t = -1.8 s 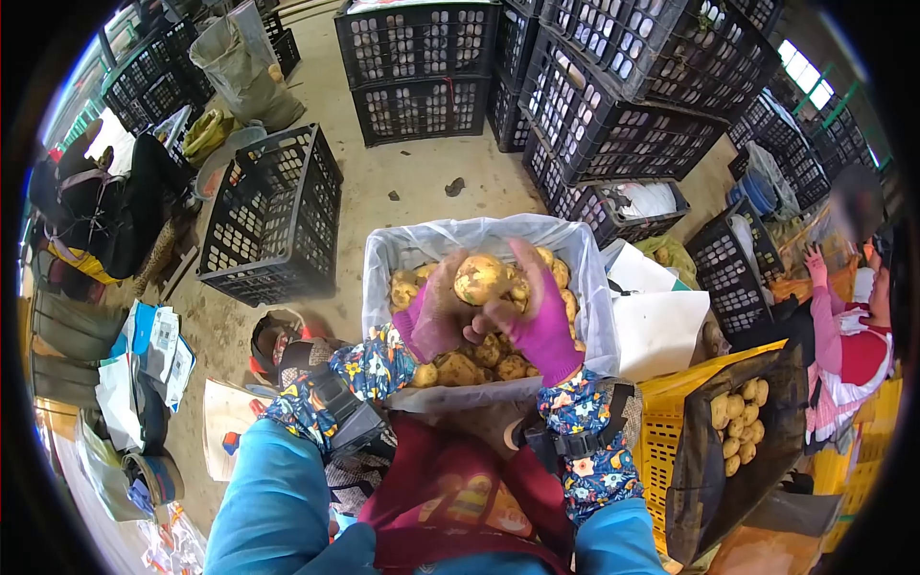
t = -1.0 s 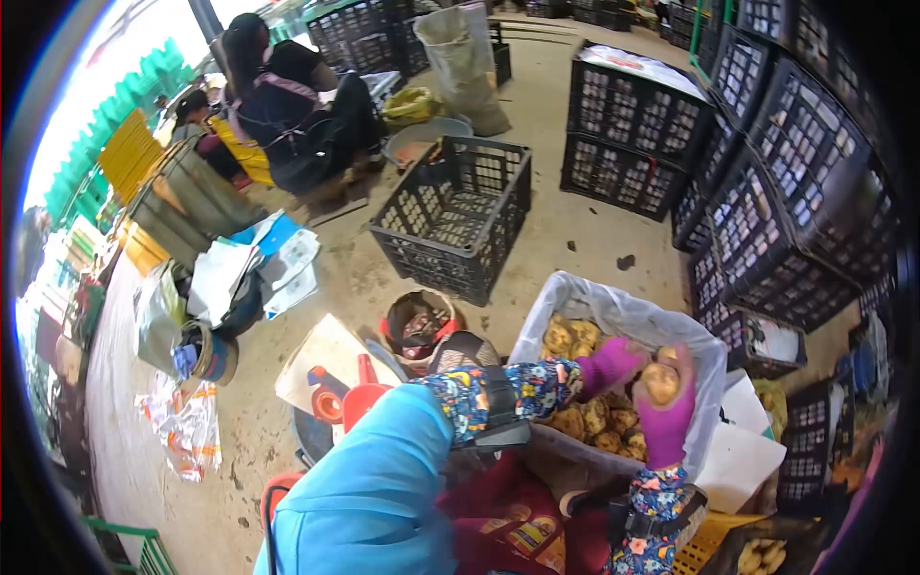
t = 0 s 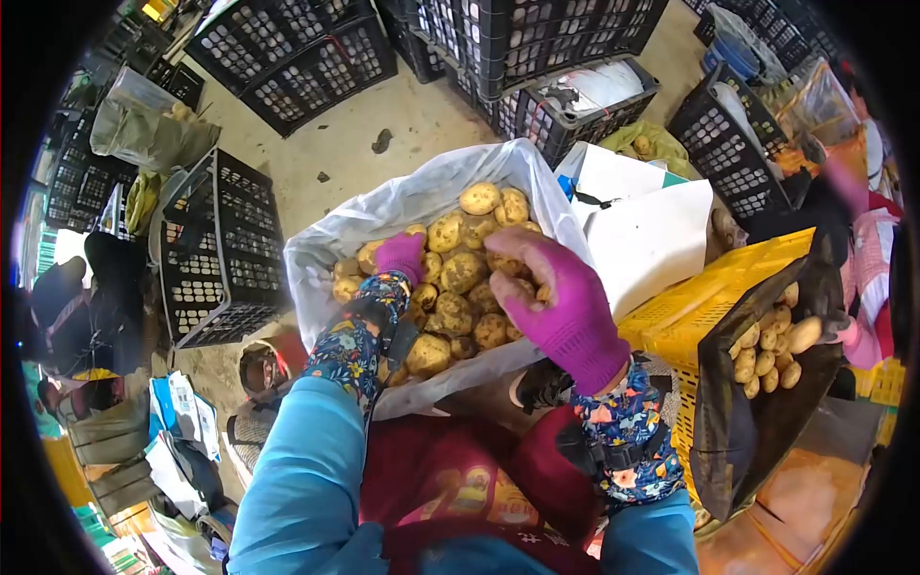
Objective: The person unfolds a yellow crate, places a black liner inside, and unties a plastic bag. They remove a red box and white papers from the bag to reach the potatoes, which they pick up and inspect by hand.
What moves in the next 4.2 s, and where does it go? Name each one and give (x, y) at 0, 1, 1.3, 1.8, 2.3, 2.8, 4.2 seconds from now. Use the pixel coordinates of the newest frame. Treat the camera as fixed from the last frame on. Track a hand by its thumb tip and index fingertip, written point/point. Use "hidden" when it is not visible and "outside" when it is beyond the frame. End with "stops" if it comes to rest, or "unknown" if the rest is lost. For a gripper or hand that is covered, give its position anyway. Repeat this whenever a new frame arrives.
yellow potato: hidden (384, 298) (377, 290) (399, 284) (418, 309) hidden hidden
left hand: (425, 269)/(417, 238) (350, 307)/(397, 266) (338, 280)/(381, 265) (385, 300)/(399, 273) (378, 286)/(402, 270) (380, 290)/(374, 270) (237, 562)/(241, 558)
right hand: (504, 280)/(501, 244) (454, 228)/(457, 214) (372, 335)/(371, 255) (389, 329)/(402, 237) (406, 340)/(409, 268) (829, 349)/(811, 307) (475, 206)/(436, 212)

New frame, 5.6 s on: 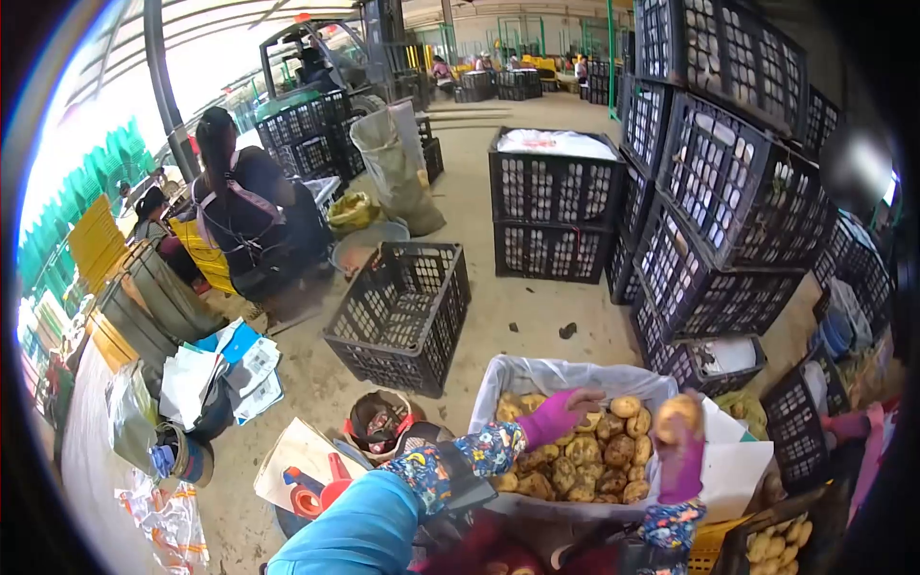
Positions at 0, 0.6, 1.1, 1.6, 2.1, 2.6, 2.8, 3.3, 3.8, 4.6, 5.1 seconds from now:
large yellow potato: hidden hidden (630, 427) (586, 429) (582, 422) (591, 416) (593, 420) (590, 413) (599, 419) (597, 413) (592, 422)
left hand: (586, 418)/(600, 401) (536, 498)/(554, 492) (572, 465)/(589, 420) (586, 461)/(592, 403) (587, 425)/(589, 395) (588, 408)/(597, 408) (590, 403)/(598, 405) (573, 390)/(574, 408) (584, 414)/(590, 416) (590, 427)/(594, 386) (585, 455)/(595, 400)
right hand: (680, 426)/(693, 403) (785, 478)/(781, 457) (622, 426)/(626, 411) (582, 425)/(602, 405) (613, 406)/(611, 404) (592, 413)/(608, 393) (613, 403)/(615, 394) (612, 398)/(614, 390) (611, 406)/(622, 394) (608, 418)/(624, 395) (594, 419)/(606, 402)

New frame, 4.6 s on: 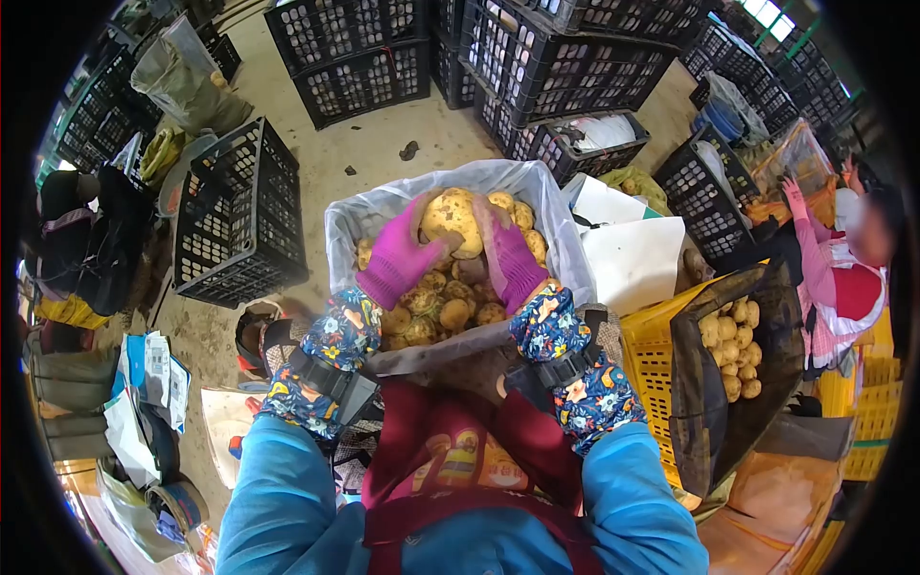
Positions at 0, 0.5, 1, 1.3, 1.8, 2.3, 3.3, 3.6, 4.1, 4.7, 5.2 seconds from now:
large yellow potato: (453, 223) (450, 236) (459, 238) (450, 225) (434, 212) (436, 216) (457, 245) (758, 330) hidden hidden hidden
yellow potato: hidden hidden hidden hidden hidden hidden hidden hidden hidden (491, 235) (538, 250)
left hand: (449, 242)/(436, 192) (458, 278)/(441, 208) (456, 273)/(437, 210) (468, 246)/(434, 202) (451, 241)/(418, 195) (450, 244)/(424, 198) (439, 217)/(454, 210) (440, 229)/(449, 222) (452, 323)/(468, 307) (452, 229)/(467, 256) (428, 301)/(439, 268)
right hand: (468, 223)/(480, 192) (451, 231)/(459, 206) (471, 201)/(453, 207) (482, 200)/(480, 217) (466, 216)/(455, 206) (469, 222)/(453, 214) (466, 279)/(485, 216) (738, 335)/(770, 318) (549, 225)/(552, 198) (488, 246)/(491, 204) (542, 215)/(525, 220)

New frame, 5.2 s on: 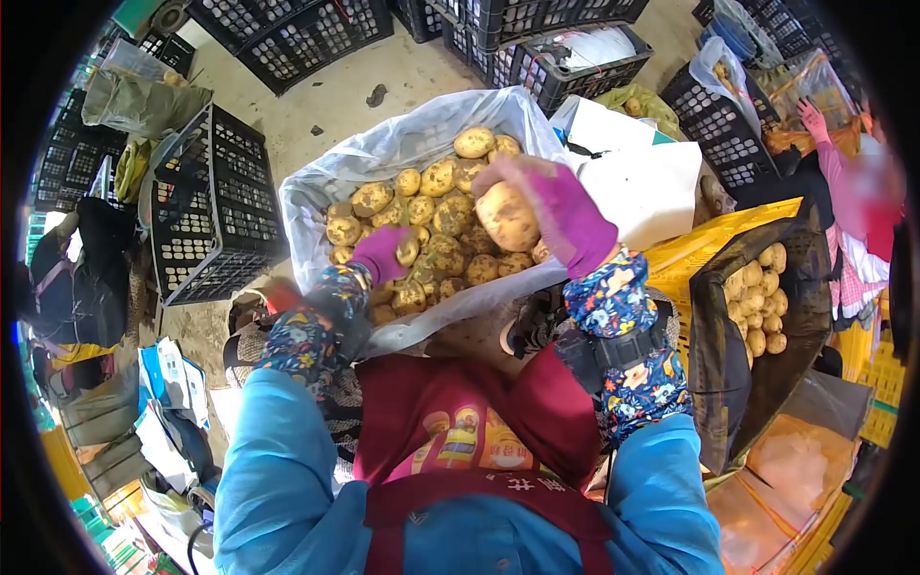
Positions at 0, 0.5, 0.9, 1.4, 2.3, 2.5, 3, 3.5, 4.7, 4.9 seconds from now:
yellow potato: (507, 216) (458, 274) (451, 264) (490, 247) hidden hidden hidden hidden hidden hidden
large yellow potato: hidden (408, 213) (405, 205) (460, 165) hidden hidden hidden hidden hidden hidden
yellow potato: hidden hidden hidden hidden (403, 199) (405, 206) (435, 202) (522, 188) (434, 260) (431, 252)
left hand: (407, 267)/(414, 227) (374, 198)/(375, 174) (387, 185)/(389, 173) (361, 186)/(375, 154) (369, 174)/(403, 189) (383, 204)/(394, 194) (413, 193)/(424, 193) (373, 238)/(370, 231) (365, 176)/(368, 161) (356, 171)/(369, 157)
right hand: (505, 169)/(488, 174) (415, 241)/(421, 186) (410, 236)/(429, 168) (504, 179)/(467, 162) (426, 235)/(440, 146) (389, 254)/(394, 164) (412, 236)/(435, 182) (517, 165)/(508, 148) (400, 226)/(429, 167) (398, 207)/(422, 151)

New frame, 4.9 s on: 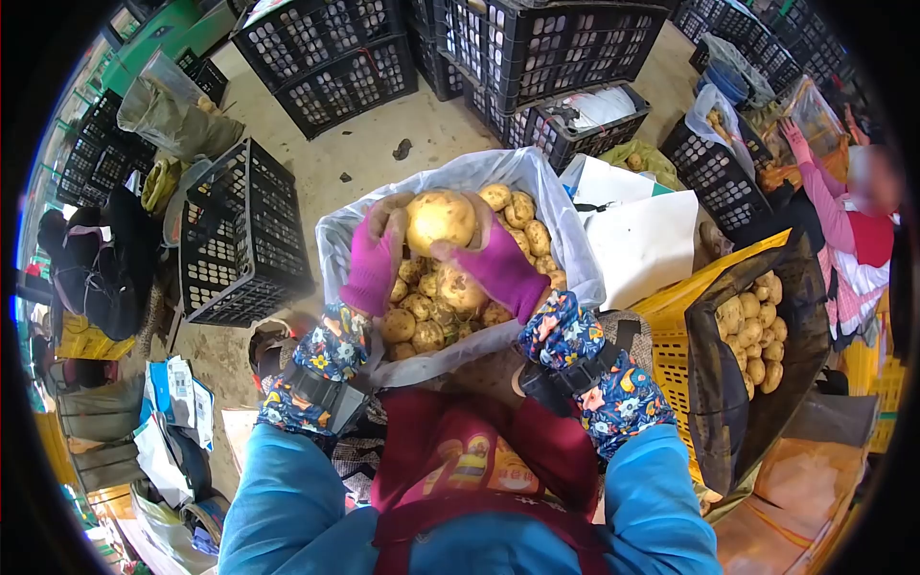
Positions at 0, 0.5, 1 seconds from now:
right hand: (438, 243)/(456, 200) (435, 263)/(458, 186) (438, 245)/(443, 206)

